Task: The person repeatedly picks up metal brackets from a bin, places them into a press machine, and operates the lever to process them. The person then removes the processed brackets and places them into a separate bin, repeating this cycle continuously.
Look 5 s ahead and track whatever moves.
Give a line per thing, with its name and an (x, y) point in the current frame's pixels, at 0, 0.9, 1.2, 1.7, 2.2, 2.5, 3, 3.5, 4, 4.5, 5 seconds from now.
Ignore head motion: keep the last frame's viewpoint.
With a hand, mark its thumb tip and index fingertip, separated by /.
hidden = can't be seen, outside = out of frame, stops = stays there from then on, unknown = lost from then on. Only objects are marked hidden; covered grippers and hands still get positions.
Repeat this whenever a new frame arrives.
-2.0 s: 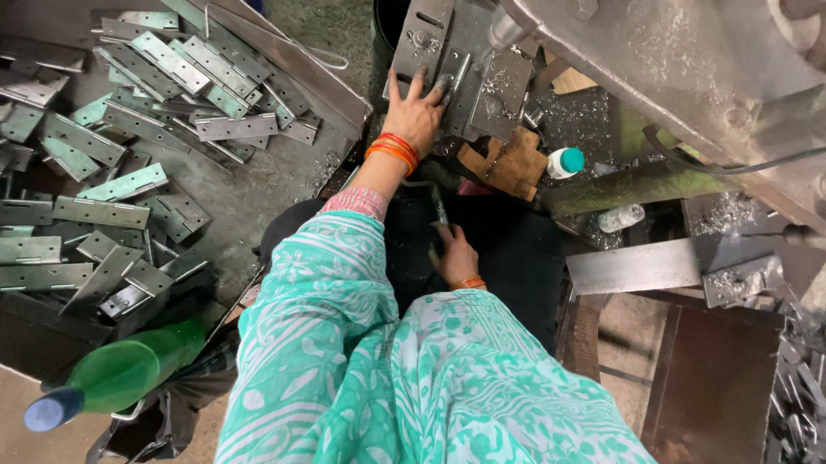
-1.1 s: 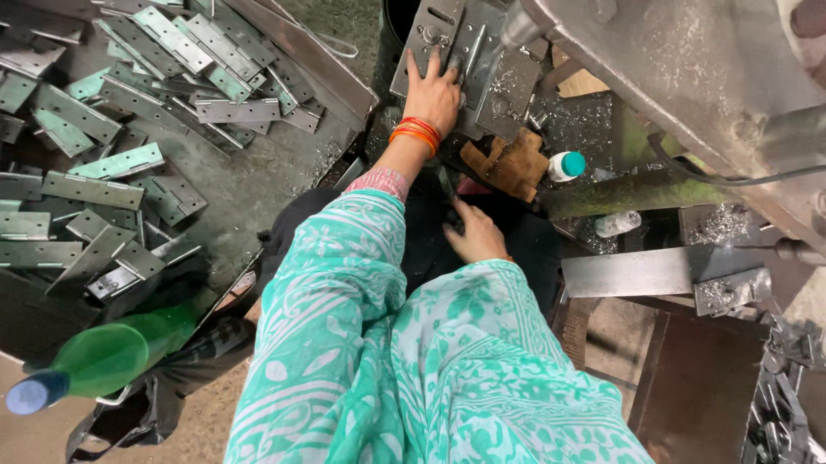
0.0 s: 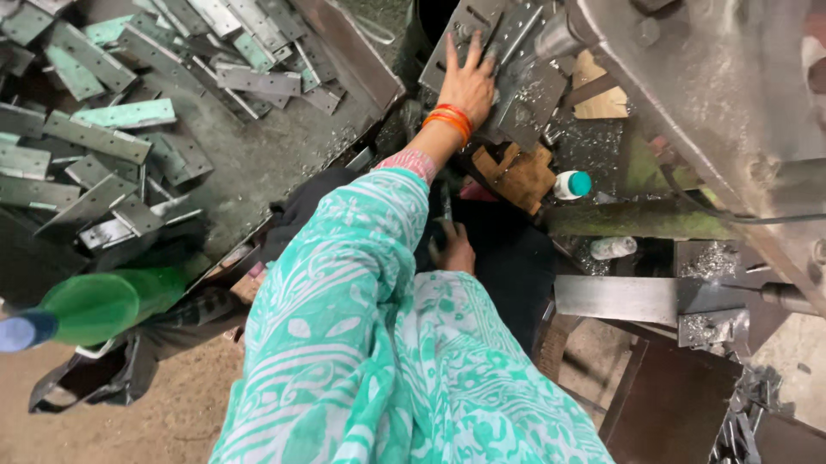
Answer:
bent metal lever with black grip: (447, 205) (429, 176) (430, 175) (437, 178) (453, 178) (454, 180) (447, 183) (448, 178) (441, 195) (432, 200) (439, 195)
shiny steel hinge with holes: (125, 115) (102, 126) (162, 117) (222, 154) (449, 65) (484, 88) (482, 77) (487, 65) (485, 59) (491, 49) (492, 42)
left hand: (492, 86)/(485, 74) (167, 111)/(166, 106) (211, 136)/(217, 124) (272, 167)/(278, 162) (440, 131)/(450, 119) (445, 125)/(453, 113) (451, 120)/(462, 115) (461, 103)/(452, 98) (465, 98)/(460, 93) (469, 89)/(464, 82) (477, 86)/(465, 77)
right hand: (427, 243)/(433, 224) (443, 217)/(448, 197) (441, 219)/(445, 198) (443, 215)/(445, 197) (448, 214)/(454, 192) (447, 214)/(455, 190) (436, 229)/(446, 203) (440, 219)/(449, 195) (431, 237)/(439, 209) (415, 237)/(421, 214) (427, 231)/(436, 208)

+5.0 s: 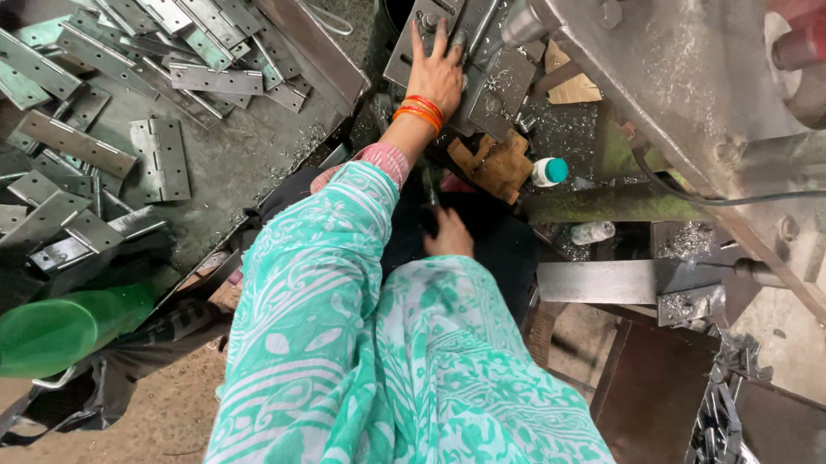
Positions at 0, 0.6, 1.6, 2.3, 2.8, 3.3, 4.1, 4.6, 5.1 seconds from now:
bent metal lever with black grip: (432, 192) (436, 178) (437, 175) (438, 171) (438, 171) (440, 176) (431, 189) (435, 180) (428, 189)
shiny steel hinge with holes: (484, 32) (480, 38) (460, 92) (481, 89) (460, 91) (468, 84) (468, 57) (475, 42) (485, 38)
left hand: (467, 76)/(453, 67) (455, 85)/(448, 81) (435, 127)/(426, 119) (467, 72)/(463, 65) (427, 101)/(433, 80) (434, 107)/(442, 94) (446, 92)/(440, 83) (455, 81)/(446, 78) (460, 90)/(452, 76)
right hand: (421, 229)/(429, 205) (432, 216)/(443, 191) (432, 212)/(442, 185) (494, 137)/(506, 123) (449, 147)/(458, 121) (438, 221)/(451, 186) (418, 231)/(430, 205) (430, 222)/(441, 194) (417, 234)/(423, 206)

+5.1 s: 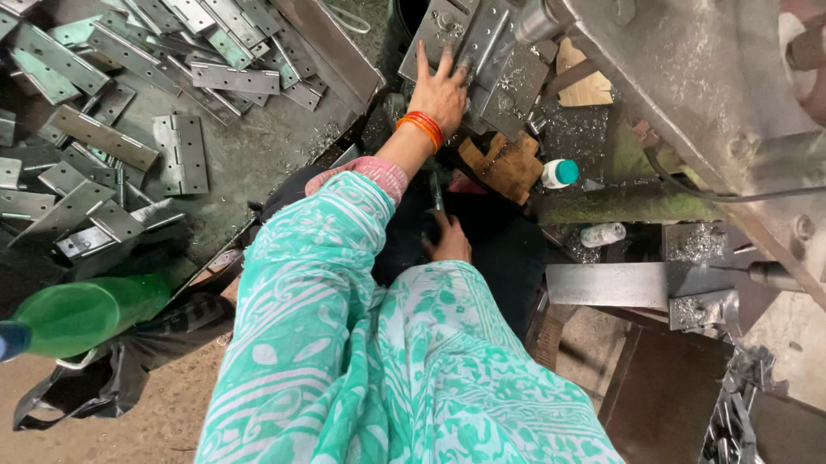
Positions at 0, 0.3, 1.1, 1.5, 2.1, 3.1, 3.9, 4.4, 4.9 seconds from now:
bent metal lever with black grip: (436, 193) (437, 186) (412, 188) (417, 188) (428, 176) (418, 185) (422, 169) (421, 171) (433, 186)
shiny steel hinge with holes: (492, 48) (488, 31) (470, 52) (470, 52) (470, 52) hidden hidden hidden hidden
grey steel hinge with holes: (181, 153) (181, 153) (181, 153) (166, 166) (204, 175) (417, 91) (400, 66) stops
left hand: (467, 97)/(459, 84) (468, 81)/(460, 66) (248, 126)/(244, 105) (201, 173)/(185, 157) (242, 184)/(196, 136) (416, 159)/(443, 116) (401, 131)/(424, 101) (399, 125)/(419, 109) (397, 125)/(423, 108)
right hand: (425, 237)/(431, 210) (434, 226)/(445, 198) (417, 232)/(419, 213) (420, 231)/(425, 207) (426, 226)/(432, 203) (413, 235)/(422, 208) (413, 225)/(421, 203) (411, 226)/(421, 197) (418, 247)/(435, 212)

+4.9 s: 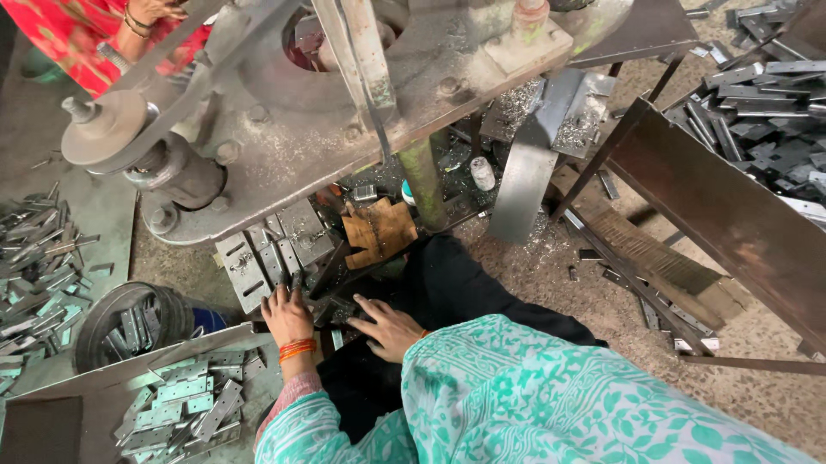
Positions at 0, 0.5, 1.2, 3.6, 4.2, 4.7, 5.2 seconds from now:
bent metal lever with black grip: (343, 303) (338, 305) (349, 300) (374, 306) (365, 292) (355, 298) (359, 288)
grey steel hinge with holes: (280, 260) (269, 254) (284, 252) hidden (303, 248) (289, 259) (301, 245)
left hand: (297, 300)/(296, 277) (295, 300)/(291, 274) (314, 280)/(313, 278) unknown
right hand: (371, 345)/(350, 320) (383, 347)/(356, 322) (393, 342)/(361, 306) (401, 335)/(383, 307) (394, 322)/(375, 293) (387, 324)/(370, 297) (377, 313)/(373, 287)

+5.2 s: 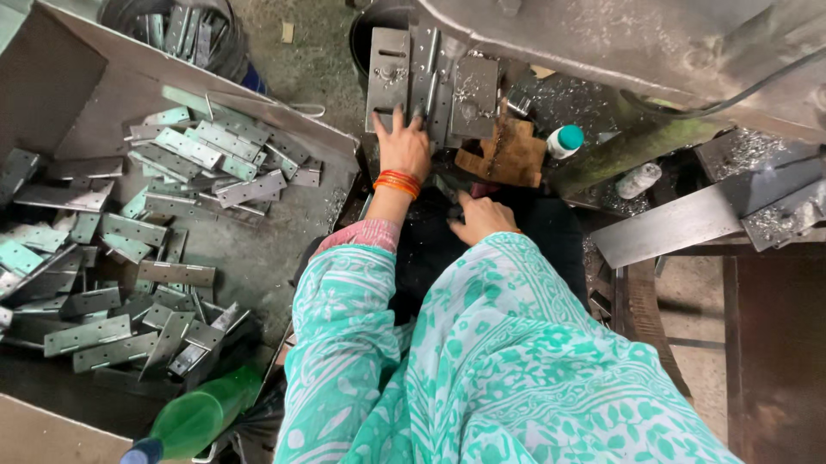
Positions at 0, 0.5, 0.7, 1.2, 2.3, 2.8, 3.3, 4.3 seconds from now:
bent metal lever with black grip: (448, 189) (442, 209) (447, 222) (441, 201) (446, 211) (448, 218) (444, 202) (449, 202)
grey steel hinge with holes: (432, 103) (428, 104) (437, 108) (428, 83) (425, 88) (437, 86) (434, 80) (418, 107)
left hand: (420, 145)/(416, 141) (424, 143)/(417, 140) (425, 143)/(418, 136) (423, 118)/(417, 118) (418, 123)/(415, 105) (432, 109)/(424, 104) (430, 104)/(421, 97) (420, 155)/(406, 152)
right hand: (451, 227)/(458, 199) (447, 257)/(456, 214) (444, 259)/(454, 219) (448, 244)/(454, 205) (445, 262)/(448, 219) (449, 262)/(451, 222) (453, 254)/(451, 215) (446, 249)/(443, 220)

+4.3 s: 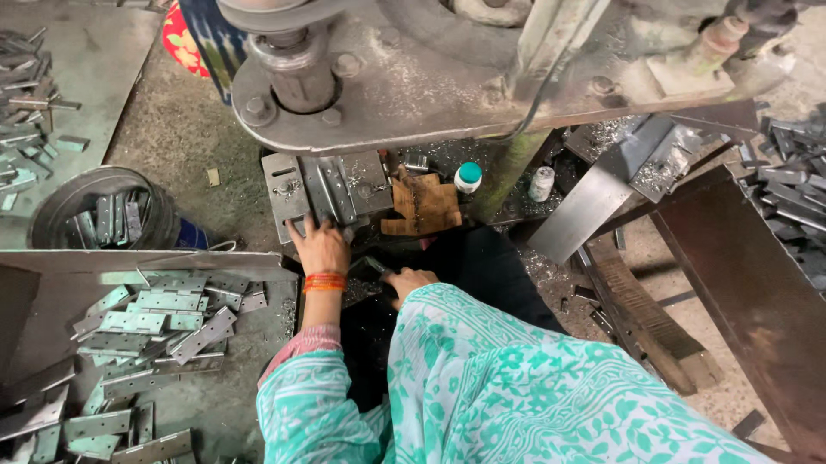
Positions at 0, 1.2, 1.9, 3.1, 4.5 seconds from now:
grey steel hinge with holes: (329, 193) (371, 216) (351, 198) (345, 179) (338, 172)
left hand: (346, 232)/(334, 233) (339, 224)/(336, 218) (361, 236)/(351, 211) (349, 217)/(346, 211) (344, 200)/(341, 200)
right hand: (395, 305)/(386, 280) (403, 222)/(409, 206) (383, 242)/(367, 218) (412, 301)/(401, 270) (407, 305)/(396, 280)

